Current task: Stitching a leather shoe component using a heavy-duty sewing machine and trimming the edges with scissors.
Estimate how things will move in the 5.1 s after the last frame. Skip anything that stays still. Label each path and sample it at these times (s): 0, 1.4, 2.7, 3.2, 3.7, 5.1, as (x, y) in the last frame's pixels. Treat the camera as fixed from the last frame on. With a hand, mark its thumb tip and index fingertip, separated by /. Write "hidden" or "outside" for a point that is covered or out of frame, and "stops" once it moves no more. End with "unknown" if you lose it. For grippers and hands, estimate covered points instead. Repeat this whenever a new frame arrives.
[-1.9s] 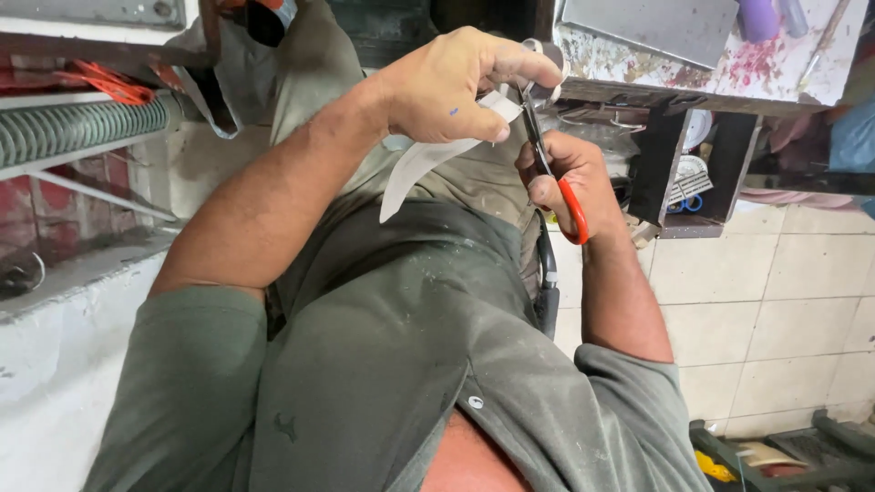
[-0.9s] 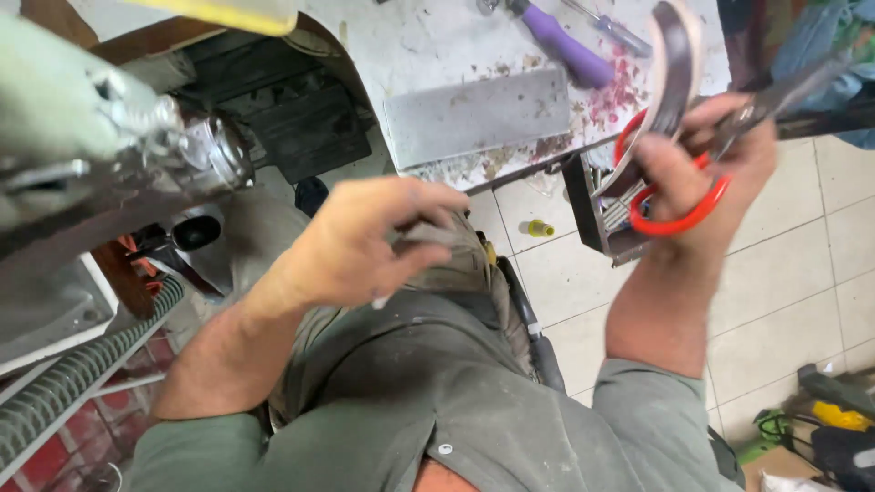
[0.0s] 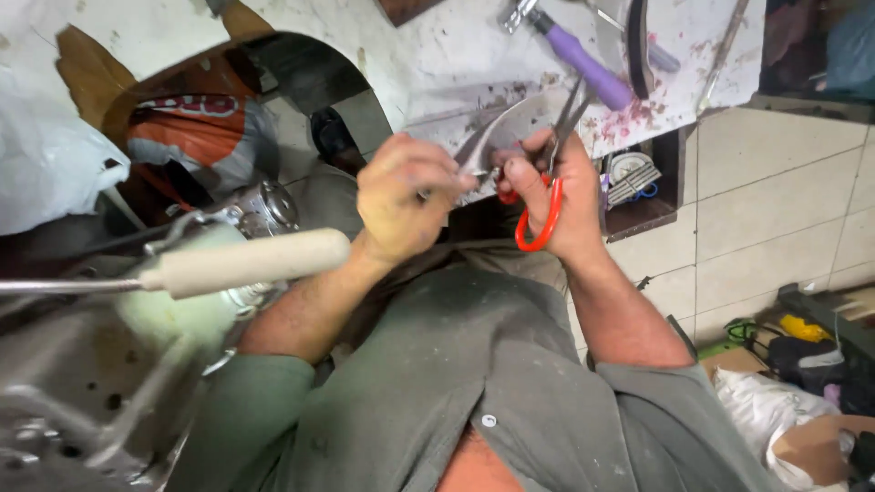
red-handled scissors: (550, 164) (502, 323) (515, 266) (495, 276) (487, 286) (492, 284)
brown leather strip with pale backing: (489, 134) (447, 273) (432, 222) (445, 227) (452, 233) (451, 232)
left hand: (471, 173)/(458, 187) (454, 285)/(451, 268) (420, 216)/(426, 229) (447, 237)/(445, 224) (458, 247)/(458, 233) (457, 242)/(456, 231)
right hand: (511, 162)/(529, 150) (494, 335)/(489, 306) (544, 255)/(499, 275) (490, 287)/(479, 273) (480, 302)/(477, 284) (479, 298)/(480, 282)

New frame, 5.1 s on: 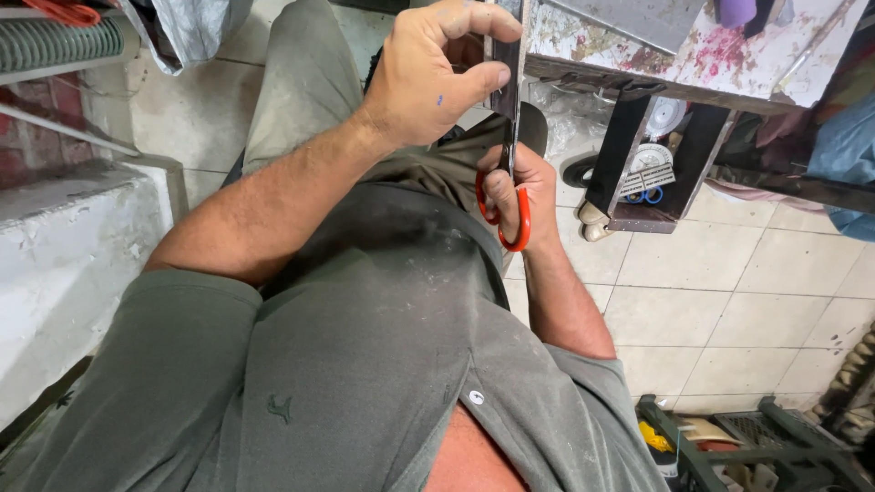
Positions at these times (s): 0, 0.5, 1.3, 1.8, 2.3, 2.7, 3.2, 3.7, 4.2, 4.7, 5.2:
red-handled scissors: (509, 171) (512, 176) (509, 182) (506, 186) (508, 187) (505, 189) (508, 193) (509, 197) (511, 202) stops
brown leather strip with pale backing: (506, 48) (512, 59) (506, 66) (503, 67) (505, 76) (501, 74) (502, 82) (502, 86) (502, 90) stops
left hand: (499, 76)/(517, 44) (507, 90)/(522, 61) (503, 89)/(517, 58) (500, 86)/(512, 57) (502, 90)/(514, 63) (497, 85)/(508, 57) (496, 96)/(509, 70) stops
right hand: (491, 173)/(483, 175) (502, 171)/(490, 181) (498, 174)/(487, 183) (486, 176)/(487, 192) (492, 173)/(490, 191) (480, 176)/(485, 189) (478, 171)/(492, 190) (470, 177)/(487, 187) (471, 178)/(495, 195) (470, 182)/(487, 191) (469, 184)/(490, 198)

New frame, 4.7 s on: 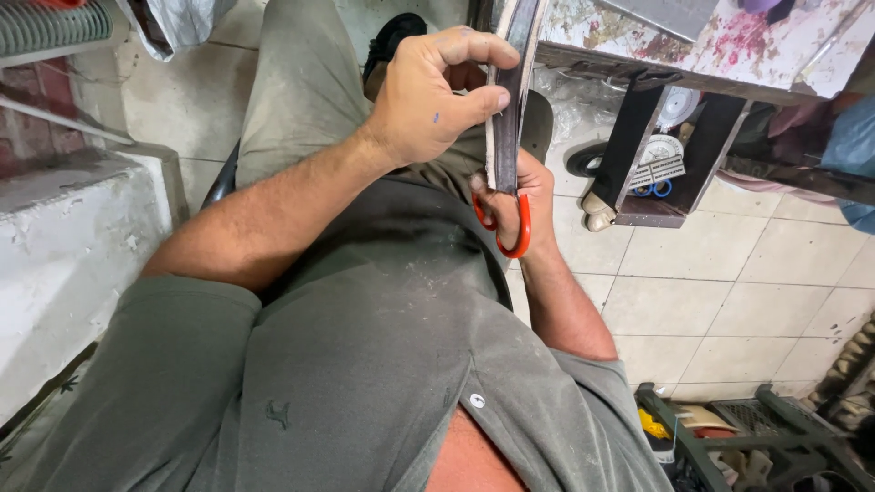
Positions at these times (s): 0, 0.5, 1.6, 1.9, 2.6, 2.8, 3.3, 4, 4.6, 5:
red-handled scissors: (517, 202) (515, 205) (518, 211) (517, 212) (517, 212) (517, 214) (517, 215) (517, 219) (515, 226) (515, 233)
brown leather strip with pale backing: (509, 85) (508, 84) (509, 92) (508, 93) (510, 94) (510, 97) (511, 97) (510, 99) (511, 107) (511, 114)
right hand: (475, 177)/(492, 187) (474, 179)/(495, 194) (483, 183)/(496, 185) (485, 182)/(505, 189) (491, 176)/(504, 187) (494, 179)/(503, 188) (495, 173)/(503, 185) (489, 176)/(506, 190) (480, 170)/(511, 191) (485, 175)/(512, 189)

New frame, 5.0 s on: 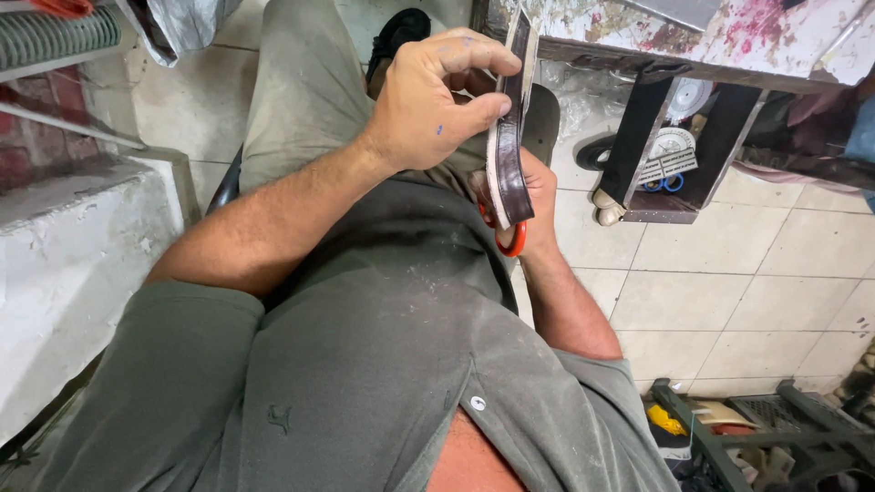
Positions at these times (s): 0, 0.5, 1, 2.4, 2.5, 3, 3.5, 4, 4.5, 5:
red-handled scissors: (517, 235) (514, 241) (514, 243) (520, 204) (519, 204) (520, 205) (521, 204) (521, 190) (523, 168) (612, 142)
brown leather strip with pale backing: (510, 115) (508, 121) (507, 126) (509, 155) (509, 154) (507, 156) (510, 158) (505, 177) (461, 81) (510, 94)
left hand: (506, 101)/(518, 74) (501, 101)/(516, 77) (504, 101)/(517, 77) (505, 127)/(521, 103) (507, 127)/(521, 105) (504, 124)/(521, 102) (507, 129)/(524, 107) (508, 135)/(527, 114) (454, 87)/(472, 56) (484, 94)/(470, 68)
right hand: (486, 177)/(513, 190) (479, 182)/(494, 194) (475, 177)/(489, 189) (484, 160)/(489, 177) (484, 161)/(489, 179) (477, 167)/(485, 175) (484, 161)/(494, 181) (487, 153)/(491, 157) (524, 181)/(505, 149) (563, 135)/(599, 112)

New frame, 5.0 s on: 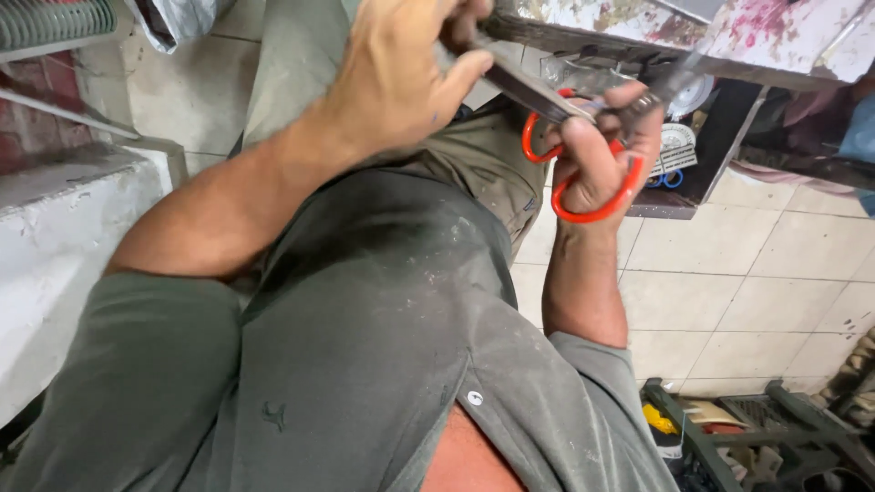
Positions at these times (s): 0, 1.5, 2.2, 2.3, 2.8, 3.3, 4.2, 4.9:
red-handled scissors: (618, 130) (578, 123) (574, 129) (573, 130) (573, 133) (569, 135) (561, 136) (561, 142)
brown leather strip with pale backing: (517, 82) outside outside outside outside outside outside outside
left hand: (492, 81)/(478, 55) (600, 9)/outside (588, 14)/outside (588, 15)/outside (589, 21)/outside (592, 25)/outside (579, 36)/outside (581, 47)/(609, 8)
right hand: (569, 123)/(605, 100) (564, 117)/(546, 117) (557, 127)/(542, 120) (557, 126)/(543, 120) (561, 129)/(539, 124) (555, 133)/(541, 136) (546, 131)/(531, 128) (543, 133)/(535, 145)

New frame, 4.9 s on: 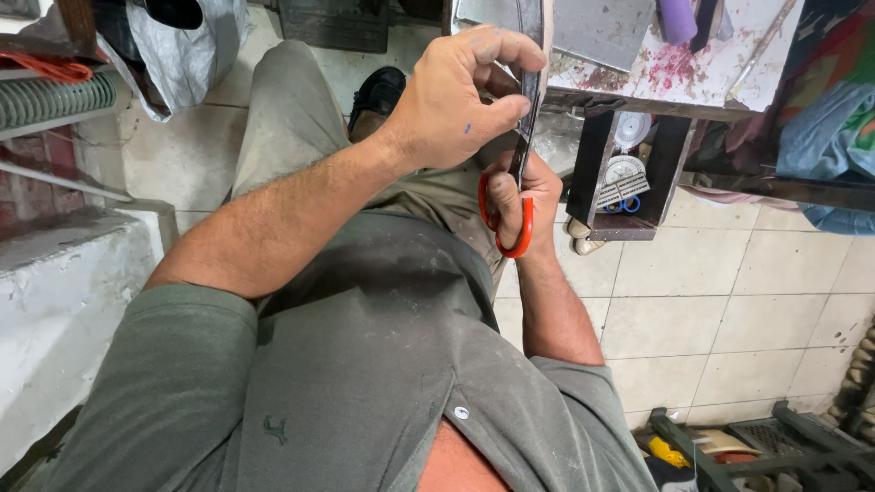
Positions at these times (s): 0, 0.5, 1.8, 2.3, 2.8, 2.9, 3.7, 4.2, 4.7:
red-handled scissors: (514, 180) (514, 183) (509, 191) (509, 196) (510, 202) (510, 203) stops
brown leather strip with pale backing: (533, 66) (532, 71) (523, 76) (524, 84) (524, 89) (522, 92) (521, 96) stops
left hand: (521, 102)/(539, 72) (520, 106)/(535, 83) (513, 97)/(525, 69) (513, 107)/(523, 86) (512, 109)/(521, 88) (510, 110)/(519, 88) (507, 115)/(517, 96) stops
right hand: (496, 174)/(494, 185) (499, 177)/(489, 179) (483, 178)/(490, 194) (478, 175)/(490, 186) (476, 181)/(488, 186) stops

